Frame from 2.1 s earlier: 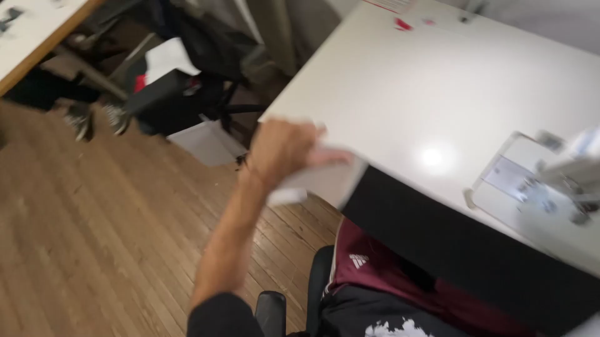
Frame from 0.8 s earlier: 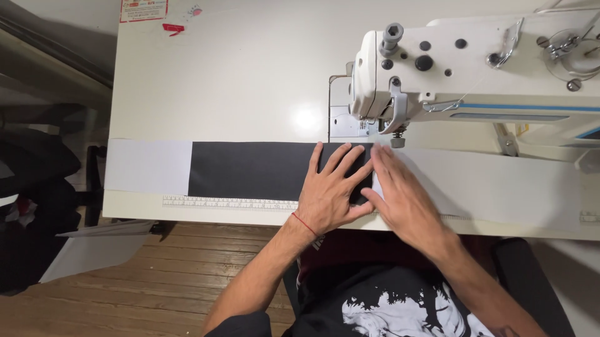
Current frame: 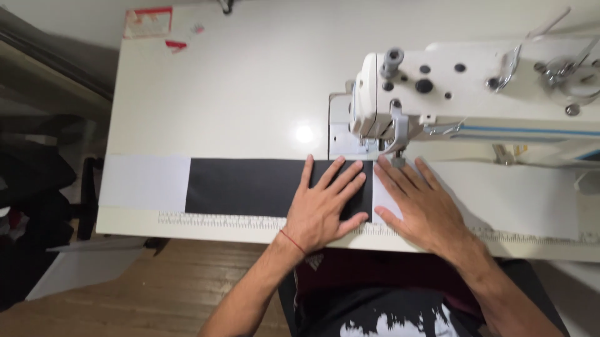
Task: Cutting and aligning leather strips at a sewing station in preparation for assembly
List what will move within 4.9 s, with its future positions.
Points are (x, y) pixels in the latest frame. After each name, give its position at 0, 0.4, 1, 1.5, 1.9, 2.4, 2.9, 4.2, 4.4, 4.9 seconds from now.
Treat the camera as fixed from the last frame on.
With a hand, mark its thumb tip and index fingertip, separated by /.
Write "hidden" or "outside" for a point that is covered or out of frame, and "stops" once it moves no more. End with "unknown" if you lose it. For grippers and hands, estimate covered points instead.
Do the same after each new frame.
joined black and white strip: (309, 188) (310, 186) (308, 190) (312, 187) (312, 187) (303, 177) (301, 170) (299, 160) stops
left hand: (368, 215)/(366, 175) (364, 215)/(377, 183) (359, 218)/(376, 200) (349, 222)/(372, 218) (372, 209)/(376, 171) (361, 200)/(368, 160) (359, 192)/(366, 154) (358, 184)/(366, 146) stops
right hand: (375, 208)/(373, 167) (372, 207)/(379, 162) (379, 203)/(376, 163) (375, 196)/(372, 167) (371, 197)/(375, 163) (374, 191)/(375, 157) (372, 182)/(372, 146) (368, 174)/(372, 141) stops

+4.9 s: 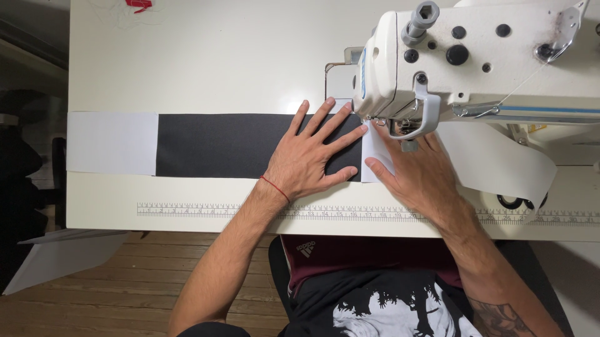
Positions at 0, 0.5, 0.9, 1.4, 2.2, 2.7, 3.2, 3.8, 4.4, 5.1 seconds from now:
left hand: (357, 170)/(366, 128) (354, 170)/(364, 141) (344, 167)/(366, 154) (359, 174)/(362, 158) (362, 175)/(354, 163) (361, 173)/(355, 160) (359, 173)/(355, 162) (360, 175)/(355, 162) (355, 169)/(356, 149) (355, 164)/(355, 138)
right hand: (367, 159)/(372, 124) (369, 159)/(373, 123) (372, 161)/(372, 121) (387, 173)/(398, 138) (568, 212)/outside (564, 214)/outside (552, 184)/(563, 163) (573, 221)/(576, 182) (365, 163)/(369, 127) (368, 158)/(372, 123)

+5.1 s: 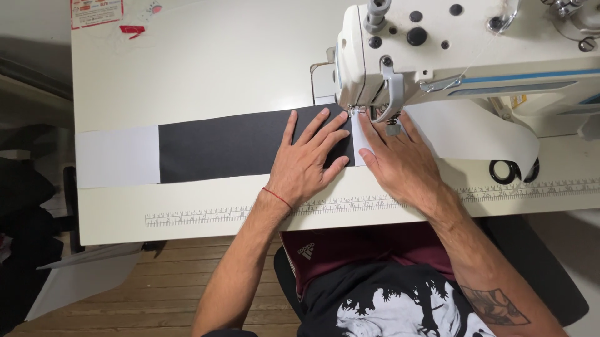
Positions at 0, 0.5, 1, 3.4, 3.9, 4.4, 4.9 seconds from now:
joined black and white strip: (284, 142) (283, 131) (282, 122) (277, 101) (276, 100) stops
left hand: (350, 159)/(347, 135) (347, 147)/(346, 122) (344, 137)/(342, 112) (342, 116)/(349, 85) (341, 113)/(347, 83) (340, 109)/(347, 79) (341, 108)/(349, 76)
right hand: (361, 152)/(362, 119) (363, 141)/(366, 119) (360, 127)/(371, 116) unknown

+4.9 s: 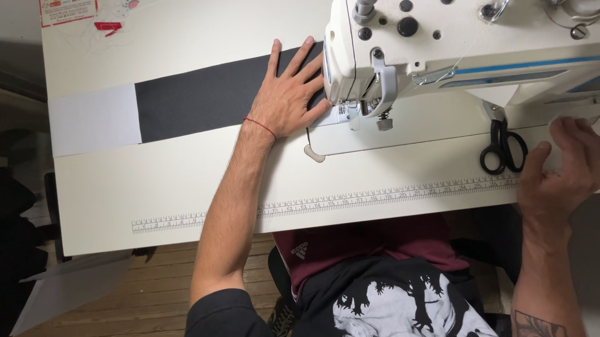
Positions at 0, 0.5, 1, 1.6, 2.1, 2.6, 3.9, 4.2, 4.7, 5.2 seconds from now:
joined black and white strip: (264, 89) (266, 91) (267, 92) (260, 98) (255, 123) (241, 116) (238, 134) (238, 143) (239, 145) (232, 143)
black-handled scissors: (499, 126) (499, 126) (499, 126) (498, 133) (499, 153) (402, 200) (301, 149) (306, 167) (244, 133) (236, 121)
left hand: (334, 99)/(340, 66) (336, 103)/(343, 68) (327, 78)/(327, 63) (329, 65)/(315, 48) (319, 65)/(294, 72) (269, 52)/(246, 67) (237, 71)/(238, 66) (239, 71)/(241, 69) (231, 63)/(225, 58) (227, 59)/(222, 61)
right hand: (553, 143)/(559, 121) (548, 142)/(562, 122) (505, 156)/(518, 160) (503, 167)/(520, 136) (507, 182)/(523, 150) (428, 228)/(407, 205) (309, 152)/(293, 168) (324, 173)/(303, 192) (277, 126)/(250, 163) (272, 108)/(243, 149)

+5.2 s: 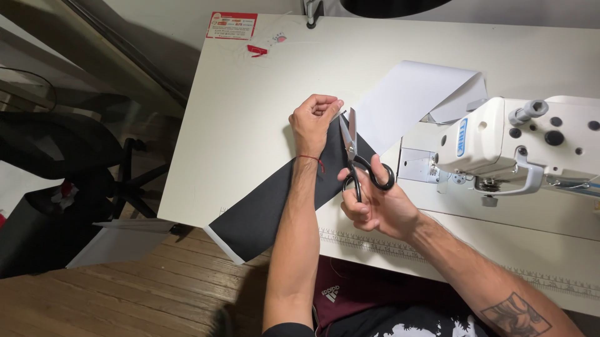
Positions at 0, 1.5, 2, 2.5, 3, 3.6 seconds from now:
joined black and white strip: (323, 168) (321, 166) (318, 192) (291, 244) outside outside
black-handled scissors: (352, 157) (331, 143) (328, 156) (285, 114) hidden hidden
left hand: (342, 101)/(336, 101) (182, 258)/(216, 266) (224, 266)/(220, 256) (205, 335)/(195, 313) outside outside
right hand: (377, 153)/(337, 178) (320, 164)/(316, 163) (318, 178)/(315, 173) (295, 135)/(299, 116) unknown

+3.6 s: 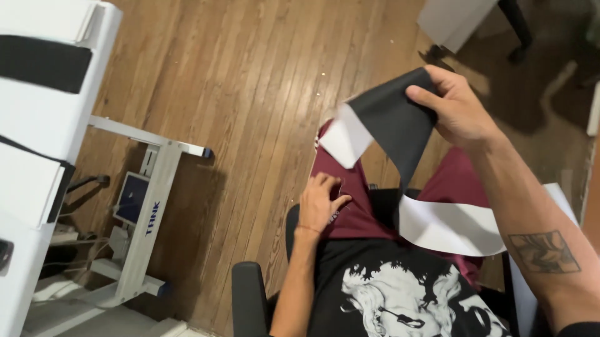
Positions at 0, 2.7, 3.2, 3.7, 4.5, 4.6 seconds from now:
joined black and white strip: (403, 131) (32, 127) (39, 117) (38, 113) (23, 113) (23, 113)
right hand: (407, 92)/(409, 89) (162, 157)/(158, 152) (112, 138)/(113, 125) (85, 123)/(81, 114) (100, 47)/(75, 30) (107, 38)/(85, 32)

